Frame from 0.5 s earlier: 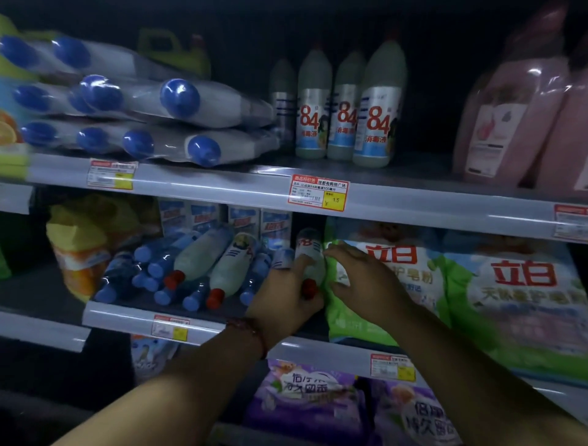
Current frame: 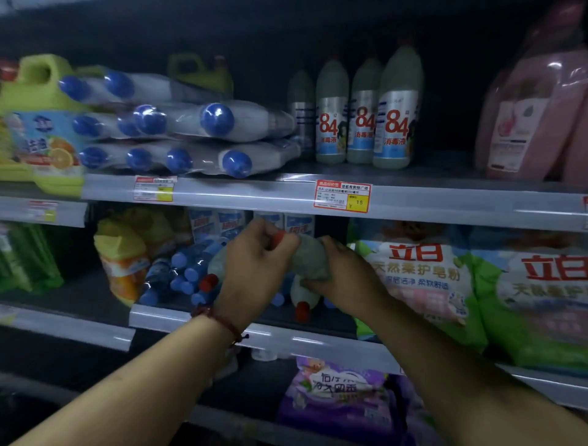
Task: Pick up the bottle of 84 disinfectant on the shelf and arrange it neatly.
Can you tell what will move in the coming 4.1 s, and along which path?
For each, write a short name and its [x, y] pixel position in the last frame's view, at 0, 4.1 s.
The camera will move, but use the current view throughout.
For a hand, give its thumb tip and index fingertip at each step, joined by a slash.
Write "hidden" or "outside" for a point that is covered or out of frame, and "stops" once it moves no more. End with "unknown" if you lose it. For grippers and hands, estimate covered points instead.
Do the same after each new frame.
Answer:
84 disinfectant bottle with red cap: [332, 110] [333, 94]
right hand: [301, 283]/[311, 248] [304, 129]/[305, 128]

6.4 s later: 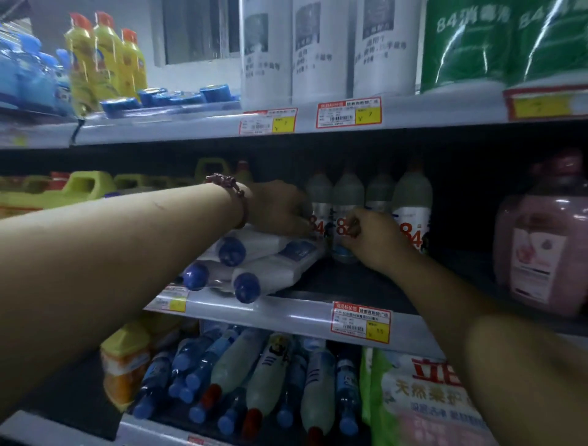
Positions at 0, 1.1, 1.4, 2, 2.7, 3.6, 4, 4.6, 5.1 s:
84 disinfectant bottle with red cap: [319, 391] [319, 391] [319, 391] [322, 403] [313, 382] [339, 371] [340, 372] outside [355, 321]
left hand: [310, 230]/[304, 217] outside/[260, 433] [291, 441]/[301, 410] [307, 436]/[327, 387] [313, 411]/[310, 384] [330, 427]/[302, 368] [337, 430]/[320, 379] outside [359, 424]/[350, 382]
right hand: [339, 241]/[346, 231] outside/[322, 438] [320, 433]/[324, 402] [342, 428]/[330, 379] [312, 409]/[324, 358] [316, 388]/[324, 365] [323, 388]/[324, 368] outside [373, 396]/[364, 348]

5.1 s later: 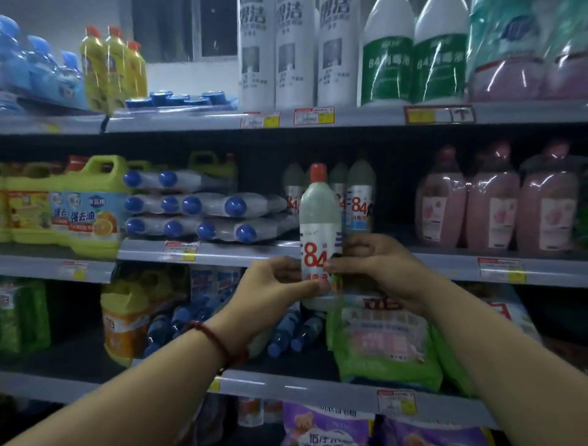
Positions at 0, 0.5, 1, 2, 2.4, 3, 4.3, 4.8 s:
84 disinfectant bottle with red cap: [320, 237] [330, 193] [331, 196] [332, 196] [332, 196] [334, 189] stops
left hand: [322, 288]/[317, 273] [333, 210]/[328, 209] [330, 221]/[322, 218] [325, 226]/[326, 225] [327, 220]/[326, 219] [310, 257]/[308, 236] [249, 327]/[246, 321] [236, 309]/[245, 295]
right hand: [329, 269]/[325, 252] [331, 203]/[331, 200] [337, 213]/[340, 221] [356, 215]/[367, 211] [355, 214]/[368, 208] [336, 245]/[334, 212] [277, 346]/[279, 314] [248, 345]/[252, 314]

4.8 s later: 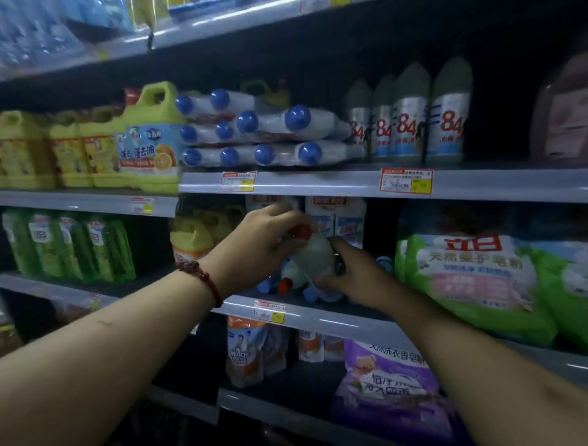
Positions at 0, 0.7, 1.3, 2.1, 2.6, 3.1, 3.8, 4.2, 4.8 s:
84 disinfectant bottle with red cap: [313, 255] [405, 119] [375, 105] [379, 111] stops
84 disinfectant bottle with red cap: [292, 275] [292, 275] [292, 275] [292, 275] [292, 275] [292, 275] [303, 271] [304, 265] [279, 240]
left hand: [300, 240]/[309, 224] [424, 145]/[385, 127] [375, 121]/[368, 122] [373, 141]/[369, 138] [376, 148]/[372, 146] [371, 173]/[375, 149] [296, 286]/[281, 272] [302, 282]/[293, 278] [280, 191]/[264, 205]
right hand: [312, 281]/[315, 249] [402, 102]/[397, 122] [383, 117]/[380, 118] [395, 142]/[391, 139] [389, 145]/[386, 140] [385, 135]/[380, 119] [324, 275]/[318, 247] [322, 271]/[316, 250] [278, 269]/[282, 244]

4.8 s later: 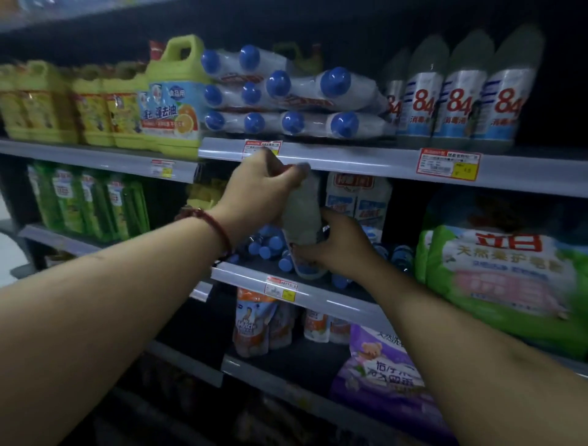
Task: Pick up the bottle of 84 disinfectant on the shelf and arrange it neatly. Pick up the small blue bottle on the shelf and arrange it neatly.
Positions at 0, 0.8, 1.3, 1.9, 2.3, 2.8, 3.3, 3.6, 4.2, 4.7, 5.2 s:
84 disinfectant bottle with red cap: [301, 216] [431, 103] [483, 89] [491, 94] [501, 83] [501, 89] stops
small blue bottle: [236, 243] [236, 243] [236, 243] [236, 243] [236, 243] [236, 243] [236, 243] [236, 241] [235, 237] [281, 238] [279, 235]
small blue bottle: [285, 231] [285, 231] [285, 231] [285, 231] [285, 231] [285, 231] [285, 231] [285, 231] [285, 231] [329, 238] [326, 242]
left hand: [307, 164]/[288, 177] [455, 159]/[442, 137] [516, 92]/[505, 89] [473, 114]/[469, 118] [407, 158]/[404, 143] [292, 128]/[283, 92] [278, 113]/[276, 65] [274, 187]/[270, 153] [244, 243]/[234, 235] [285, 248]/[283, 231] [288, 237]/[287, 228]
right hand: [295, 248]/[302, 222] [455, 107]/[436, 111] [518, 64]/[506, 71] [476, 105]/[516, 86] [468, 107]/[490, 82] [360, 101]/[358, 62] [333, 105]/[333, 72] [327, 176]/[338, 133] [297, 243]/[303, 232] [311, 218]/[323, 217] [318, 224]/[322, 219]

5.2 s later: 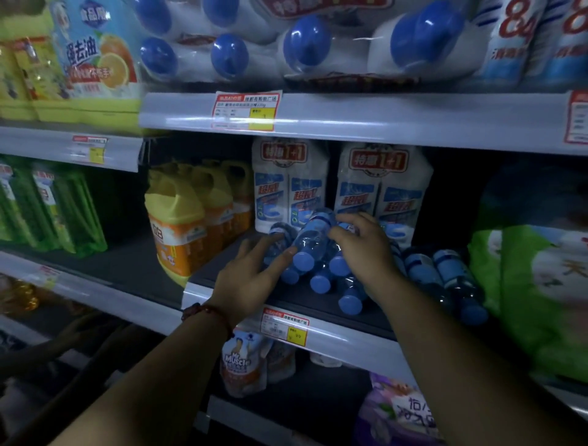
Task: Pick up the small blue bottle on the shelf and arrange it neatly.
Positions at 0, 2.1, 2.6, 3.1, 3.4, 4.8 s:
small blue bottle: [277, 245] hidden [299, 212] [428, 247] [414, 259] [414, 259]
small blue bottle: [312, 241] [312, 241] [312, 241] [312, 241] [305, 239] [269, 230]
small blue bottle: [343, 248] [345, 239] [397, 231] [479, 259] hidden [455, 260]
right hand: [331, 225]/[335, 216] [328, 238]/[354, 228] [386, 240]/[396, 252] [466, 271]/[477, 256] [436, 253]/[445, 231] [282, 233]/[298, 200]

